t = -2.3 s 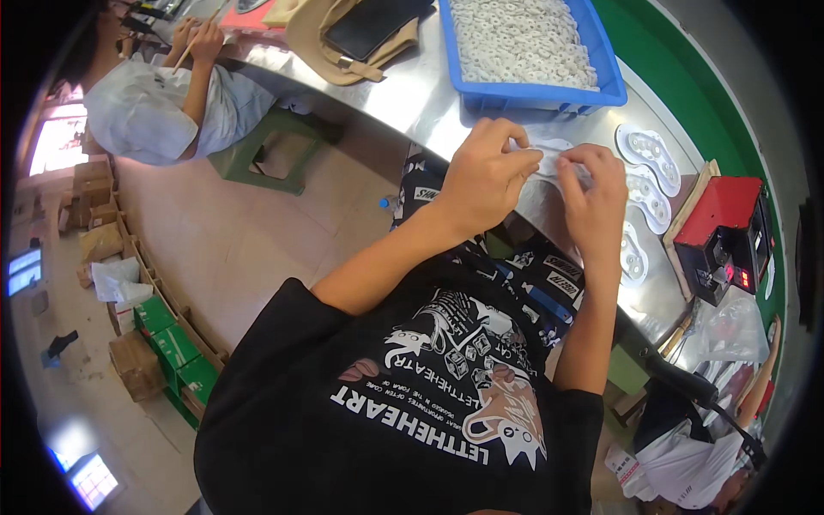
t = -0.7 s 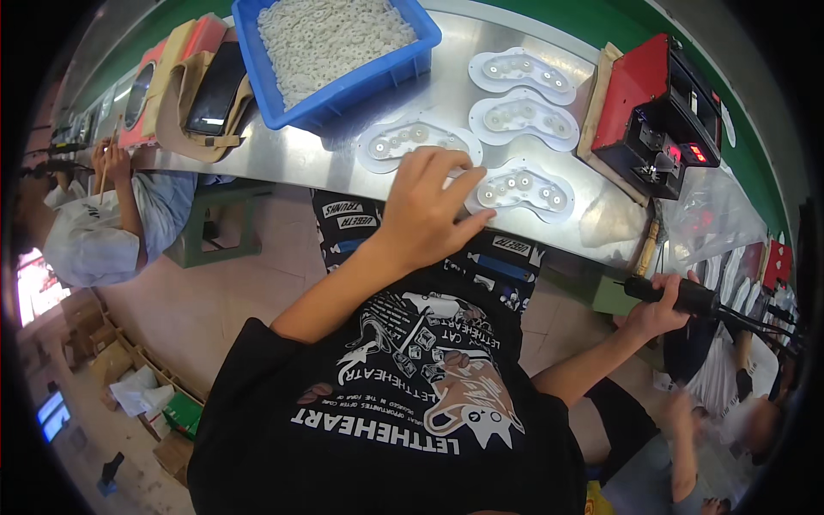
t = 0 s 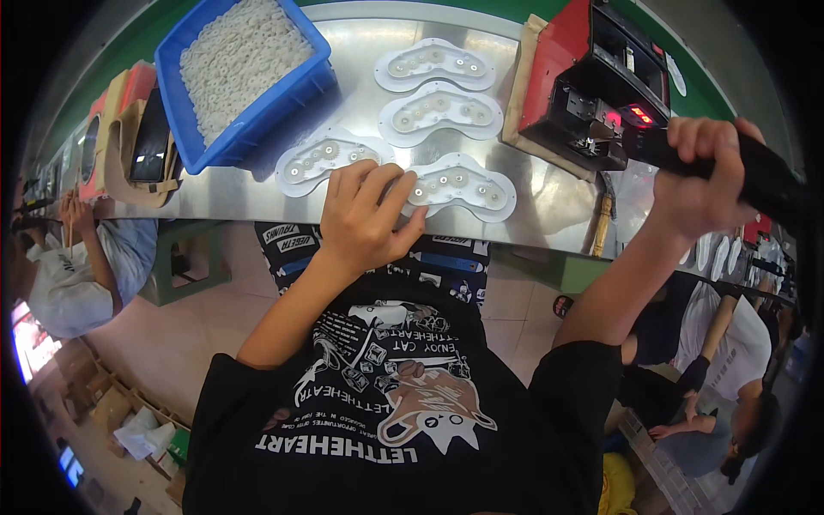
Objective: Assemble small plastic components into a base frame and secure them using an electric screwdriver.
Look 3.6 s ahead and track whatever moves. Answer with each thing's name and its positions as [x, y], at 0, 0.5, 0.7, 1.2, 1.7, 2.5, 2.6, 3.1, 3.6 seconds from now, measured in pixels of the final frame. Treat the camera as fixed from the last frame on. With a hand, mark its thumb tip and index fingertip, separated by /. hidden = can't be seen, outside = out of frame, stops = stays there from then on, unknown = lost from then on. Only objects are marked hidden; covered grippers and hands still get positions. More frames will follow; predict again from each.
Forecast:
black electric screwdriver: [727, 161] [713, 210] [712, 178] [707, 153] [705, 160] [503, 187] [496, 186] [489, 184] [483, 178]
white plastic base frame with gears: [457, 185] [450, 183] [451, 185] [456, 184] [456, 186] [434, 185] stops
right hand: [725, 138]/[733, 114] [732, 190]/[747, 163] [725, 153]/[740, 128] [699, 132]/[711, 105] [681, 125]/[698, 100] [503, 157]/[515, 105] stops

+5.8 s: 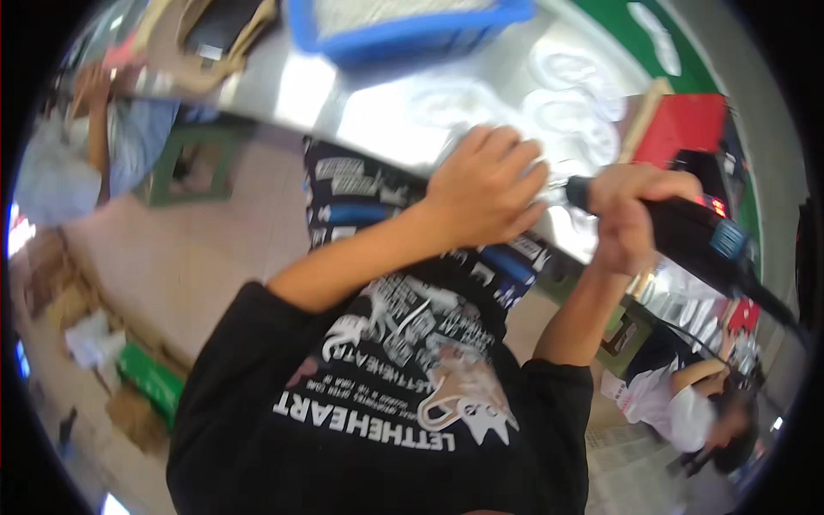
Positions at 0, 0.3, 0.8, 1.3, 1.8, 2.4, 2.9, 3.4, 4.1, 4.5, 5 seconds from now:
black electric screwdriver: [669, 225] [604, 141] [617, 302] [642, 314] [632, 306] [644, 298] [654, 284] [632, 312] [641, 316] [646, 312] [664, 335]
white plastic base frame with gears: [556, 187] [537, 172] [450, 160] outside outside stops
white plastic base frame with gears: [657, 36] [657, 36] [657, 36] [657, 36] outside [683, 92] [551, 179] [542, 181] stops
left hand: [543, 207]/[538, 175] [511, 189]/[527, 156] [487, 189]/[494, 163] outside outside [623, 40]/[654, 40] [520, 181]/[524, 167] outside outside outside [377, 54]/[394, 50]
right hand: [610, 204]/[631, 185] [558, 163]/[591, 132] [589, 287]/[606, 273] [615, 299]/[634, 289] [605, 283]/[623, 278] [621, 276]/[637, 272] [635, 265]/[646, 265] [628, 295]/[646, 286] [626, 298]/[641, 294] [630, 290]/[648, 289] [614, 317]/[634, 368]

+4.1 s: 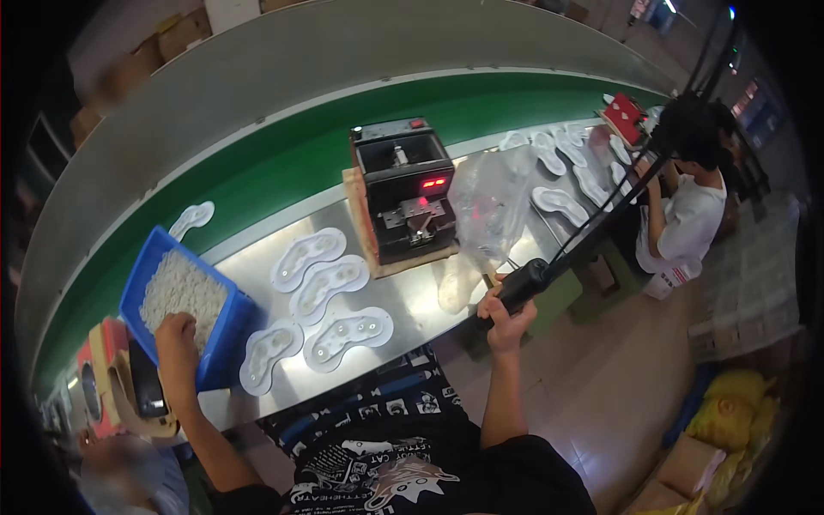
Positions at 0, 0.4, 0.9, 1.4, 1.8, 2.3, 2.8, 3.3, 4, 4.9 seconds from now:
black electric screwdriver: [515, 288] [516, 280] [515, 289] [515, 289] [515, 289] [515, 289] [515, 289] [515, 289] [535, 275] [487, 152]
white plastic base frame with gears: [349, 335] [349, 335] [349, 335] [349, 335] [349, 335] [332, 314] [346, 318] [338, 325] [351, 313] [357, 309]
small white plastic gear: hidden hidden hidden [342, 386] [352, 362] hidden hidden hidden hidden hidden
left hand: [190, 326]/[189, 324] [185, 321]/[184, 321] [206, 375]/[206, 371] [327, 379]/[322, 374] [340, 373]/[335, 367] [323, 342]/[322, 336] [330, 339]/[328, 335] [326, 339]/[320, 338] [323, 328]/[319, 319] [327, 319]/[326, 313]
right hand: [490, 296]/[502, 275] [486, 290]/[503, 265] [472, 332]/[520, 337] [346, 396]/[349, 387] [355, 355]/[358, 351] [339, 326]/[340, 317] [340, 322]/[342, 303] [341, 320]/[341, 301] [501, 286]/[518, 259] [441, 147]/[455, 115]

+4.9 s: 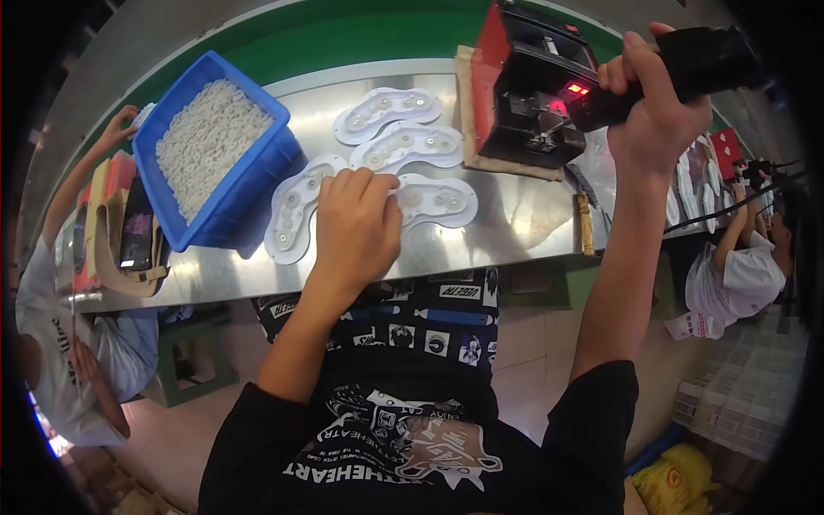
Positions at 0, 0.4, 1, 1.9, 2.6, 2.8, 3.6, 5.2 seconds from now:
black electric screwdriver: [669, 75] [632, 89] [469, 117] [444, 102] [639, 63] [631, 62] [454, 113] [674, 79]
white plastic base frame with gears: [429, 200] [423, 201] [412, 203] [410, 209] [417, 198] [414, 198] [406, 204] [370, 57]
left hand: [388, 198]/[391, 189] [381, 201]/[389, 191] [379, 225]/[373, 231] [396, 235]/[388, 228] [392, 231]/[387, 225] [389, 231]/[384, 224] [398, 233]/[383, 240] [368, 88]/[330, 65]
right hand: [628, 42]/[643, 25] [588, 64]/[607, 39] [396, 116]/[411, 70] [362, 158]/[373, 109] [598, 35]/[614, 28] [589, 39]/[605, 28] [388, 121]/[394, 79] [638, 55]/[654, 34]

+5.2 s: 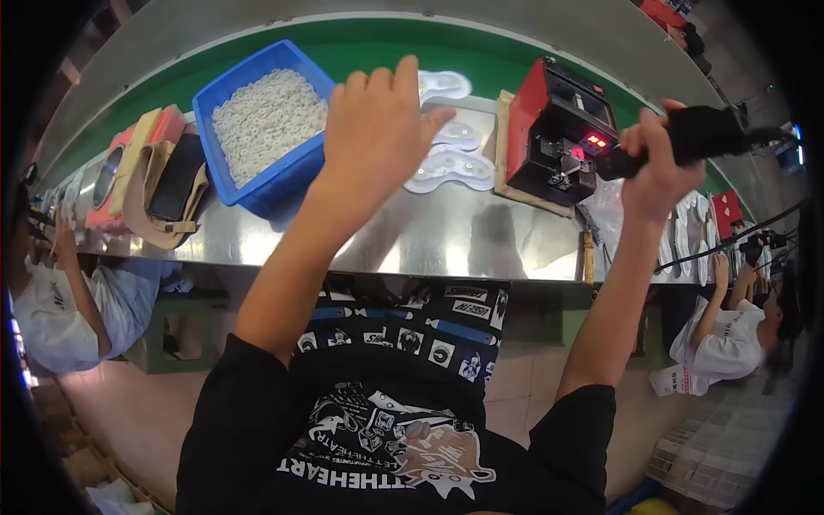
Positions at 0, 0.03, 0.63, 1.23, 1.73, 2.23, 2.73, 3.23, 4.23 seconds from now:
black electric screwdriver: [676, 139] [675, 136] [642, 131] [518, 136] [510, 138] [504, 126] [639, 111] [623, 149] [494, 143]
white plastic base frame with gears: [438, 85] [440, 88] [408, 49] stops
white plastic base frame with gears: [451, 167] [451, 167] [448, 180] [455, 215] [456, 217] [451, 215] [454, 213] [456, 214] [448, 215]
left hand: [436, 111]/[410, 83] [440, 122]/[416, 91] [438, 231]/[429, 202] [431, 251]/[424, 230] [430, 254]/[426, 231] [431, 253]/[426, 228] [430, 247]/[428, 229] [432, 248]/[430, 228] [431, 252]/[424, 233]
right hand: [649, 118]/[665, 102] [644, 114]/[660, 99] [605, 112]/[623, 101] [472, 125]/[491, 100] [474, 126]/[487, 100] [449, 139]/[460, 108] [608, 90]/[623, 79] [584, 121]/[600, 105] [442, 143]/[462, 117]

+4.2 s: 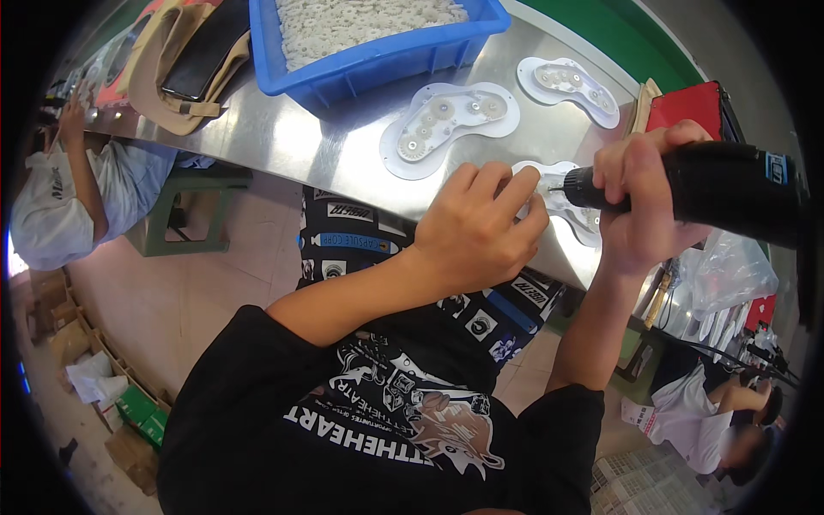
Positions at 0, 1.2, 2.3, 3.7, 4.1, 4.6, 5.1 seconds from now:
black electric screwdriver: [695, 187] [785, 290] [787, 263] [801, 280] [782, 240] [732, 237] [707, 195]
white plastic base frame with gears: [564, 196] [625, 44] hidden outside hidden hidden hidden
white plastic base frame with gears: [569, 88] [569, 88] [559, 198] [560, 201] [566, 200] [562, 196] [567, 200]
left hand: [525, 228]/[529, 204] [602, 72]/[587, 50] [513, 232]/[516, 211] [520, 229]/[519, 212] [518, 230]/[521, 211] [524, 230]/[522, 213] [529, 234]/[523, 216]

